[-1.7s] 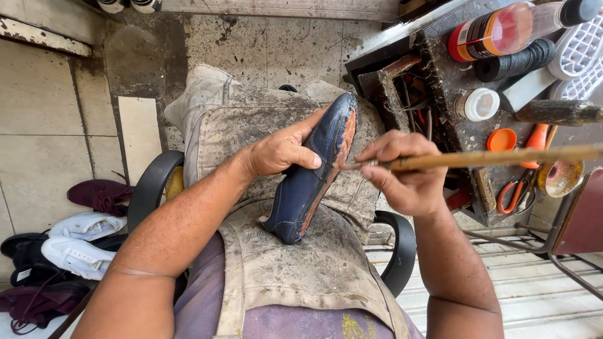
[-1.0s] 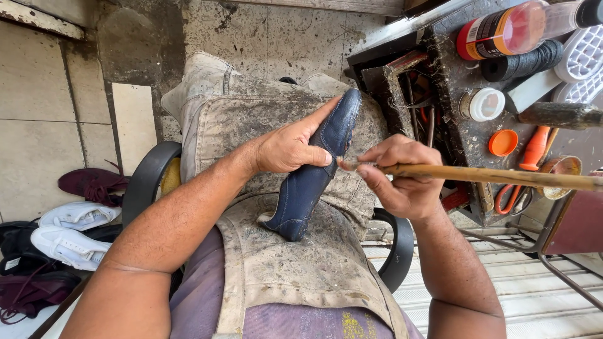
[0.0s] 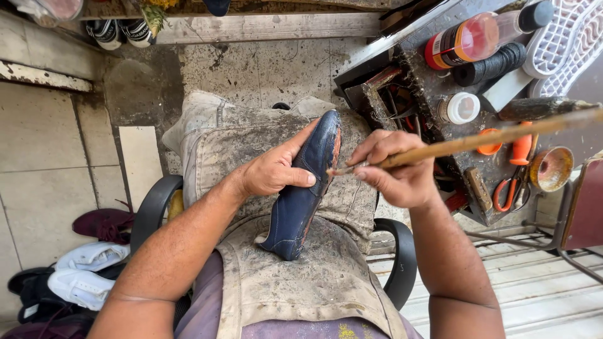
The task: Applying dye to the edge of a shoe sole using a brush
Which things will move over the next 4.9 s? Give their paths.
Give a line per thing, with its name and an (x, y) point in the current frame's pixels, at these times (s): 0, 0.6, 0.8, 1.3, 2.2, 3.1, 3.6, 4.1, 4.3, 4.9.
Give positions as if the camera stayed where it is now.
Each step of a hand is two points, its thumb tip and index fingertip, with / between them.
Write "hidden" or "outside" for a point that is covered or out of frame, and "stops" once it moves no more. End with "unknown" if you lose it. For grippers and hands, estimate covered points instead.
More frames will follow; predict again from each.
navy blue leather shoe: (306, 186) (313, 188) (314, 189) (310, 181) (308, 167) (302, 171) (304, 173) (302, 174) (302, 172) (304, 168)
long wooden-handled brush: (466, 143) (498, 107) (492, 93) (442, 121) (587, 133) (446, 172) (432, 151) (426, 150) (421, 162) (413, 199)
left hand: (323, 183)/(334, 121) (312, 188)/(336, 126) (314, 189)/(337, 124) (315, 178)/(333, 123) (305, 175)/(316, 132) (308, 175)/(313, 131) (317, 179)/(320, 135) (318, 179)/(322, 135) (314, 179)/(317, 136) (310, 180)/(314, 136)
right hand: (350, 166)/(373, 161) (374, 130)/(392, 128) (366, 144)/(384, 135) (344, 178)/(358, 166) (481, 112)/(490, 105) (374, 182)/(384, 170) (347, 159)/(353, 153) (343, 158)/(350, 155) (335, 172)/(344, 169) (329, 194)/(335, 194)

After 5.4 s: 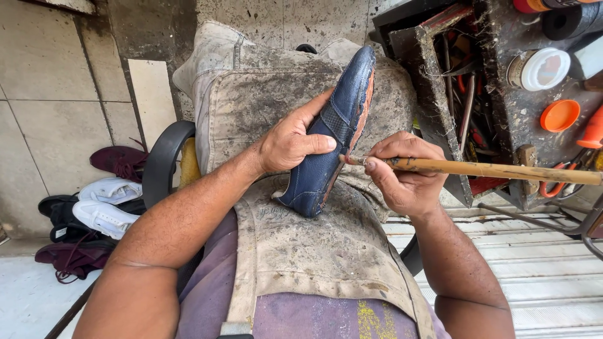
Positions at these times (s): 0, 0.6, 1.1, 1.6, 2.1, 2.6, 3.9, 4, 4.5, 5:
navy blue leather shoe: (333, 134) (330, 139) (334, 146) (334, 144) (333, 140) (332, 137) (338, 144) (339, 146) (352, 149) (349, 151)
long wooden-handled brush: (471, 169) (500, 133) (540, 85) (526, 105) (495, 146) (464, 193) (534, 151) (548, 128) outside outside
left hand: (347, 145)/(356, 91) (345, 149)/(357, 96) (350, 151)/(362, 99) (351, 149)/(363, 98) (348, 150)/(357, 98) (349, 148)/(357, 95) (340, 155)/(359, 102) (341, 157)/(363, 101) (352, 168)/(377, 108) (357, 167)/(383, 110)
right hand: (366, 161)/(378, 158) (387, 114)/(400, 112) (412, 64)/(424, 66) (381, 125)/(394, 121) (368, 148)/(379, 149) (349, 184)/(355, 186) (395, 131)/(407, 138) (395, 133)/(407, 137) (466, 95)/(474, 91) (442, 122)/(455, 127)

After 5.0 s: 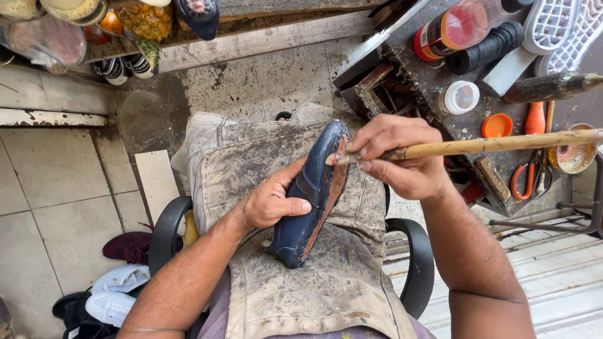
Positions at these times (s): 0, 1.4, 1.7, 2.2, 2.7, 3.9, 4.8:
navy blue leather shoe: (310, 195) (308, 189) (301, 186) (282, 158) (284, 152) (303, 132) (319, 142)
long wooden-handled brush: (466, 146) (409, 200) (582, 175) outside (571, 139) (430, 181) (453, 159)
left hand: (318, 207)/(330, 158) (322, 197)/(325, 149) (291, 206)/(298, 163) (274, 201)/(270, 171) (280, 180)/(278, 157) (306, 173)/(304, 147) (307, 184)/(310, 159)
right hand: (356, 160)/(363, 162) (329, 216)/(334, 213) (473, 133)/(477, 149) (482, 94)/(486, 91) (510, 107)/(519, 117) (349, 189)/(366, 183) (374, 145)/(397, 143)

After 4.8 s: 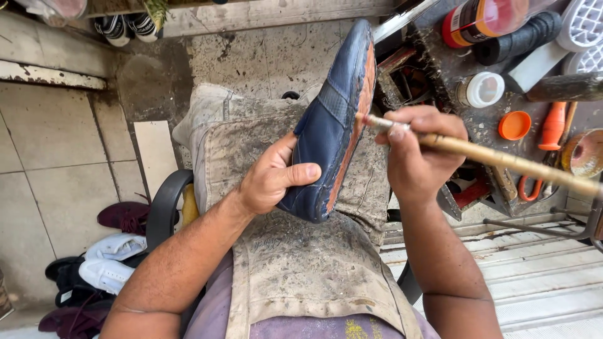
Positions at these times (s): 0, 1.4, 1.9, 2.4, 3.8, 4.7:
navy blue leather shoe: (334, 124) (313, 118) (308, 124) (312, 117) (326, 147) (323, 162)
long wooden-handled brush: (479, 153) (433, 198) (442, 251) (439, 185) (484, 182) (490, 160)
left hand: (318, 167)/(323, 141) (318, 148)/(315, 130) (313, 144)/(311, 131) (318, 148)/(312, 120) (316, 178)/(321, 153) (308, 188)/(321, 173)
right hand: (395, 131)/(420, 131) (343, 201)/(363, 198) (341, 212)/(351, 221) (355, 189)/(377, 181) (379, 159)/(395, 168) (393, 143)/(407, 148)

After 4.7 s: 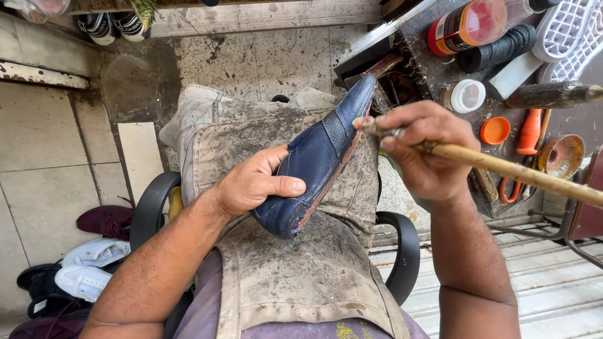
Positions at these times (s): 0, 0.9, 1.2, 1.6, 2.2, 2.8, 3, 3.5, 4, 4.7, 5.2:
navy blue leather shoe: (316, 162) (335, 165) (337, 164) (339, 147) (307, 123) (316, 119) (316, 119) (308, 126) (307, 137) (321, 126) (318, 132)
long wooden-handled brush: (479, 160) (495, 211) outside outside (550, 140) (490, 141) (492, 149) (478, 164) (470, 203) (488, 134) (489, 144)
left hand: (301, 187)/(313, 173) (333, 172)/(336, 165) (323, 163)/(335, 159) (298, 155)/(303, 133) (302, 148)/(288, 112) (301, 155)/(278, 124) (299, 155)/(278, 124) (308, 146)/(285, 119) (302, 137)/(283, 110) (306, 183)/(282, 154) (308, 183)/(285, 158)
right hand: (386, 142)/(400, 147) (382, 211)/(404, 222) (511, 110)/(517, 107) (491, 95)/(499, 89) (553, 110)/(553, 126) (391, 143)/(404, 130) (392, 151)/(408, 140) (375, 159)/(396, 154) (364, 180)/(382, 185) (387, 141)/(409, 131) (385, 159)/(410, 146)

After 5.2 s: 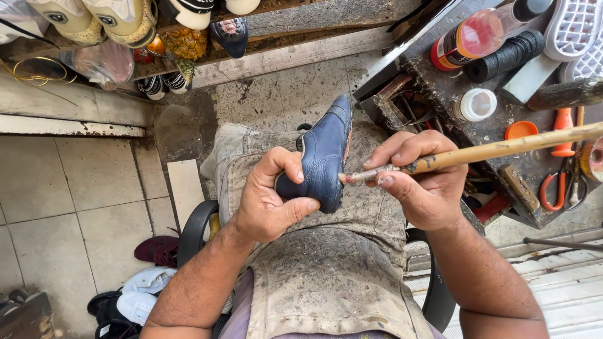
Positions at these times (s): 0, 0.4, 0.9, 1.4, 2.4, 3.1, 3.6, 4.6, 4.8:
navy blue leather shoe: (320, 158) (312, 161) (321, 149) (330, 155) (323, 161) (322, 158) (323, 159) (285, 137) (288, 141)
long wooden-handled brush: (471, 154) (460, 204) (462, 164) (473, 155) (452, 181) (471, 150) (453, 160) outside outside
left hand: (316, 203)/(294, 183) (309, 188)/(289, 168) (313, 202)/(291, 182) (309, 225)/(284, 207) (307, 210)/(288, 189) (289, 215)/(267, 189) (297, 213)/(278, 191) (289, 174)/(281, 138) (286, 169)/(281, 137)
right hand: (379, 176)/(401, 163) (370, 202)/(391, 200) (375, 179)/(397, 167) (386, 166)/(407, 154) (371, 198)/(394, 188) (392, 147)/(420, 141) (373, 179)/(398, 164) (517, 114)/(520, 109) (493, 106)/(501, 98)

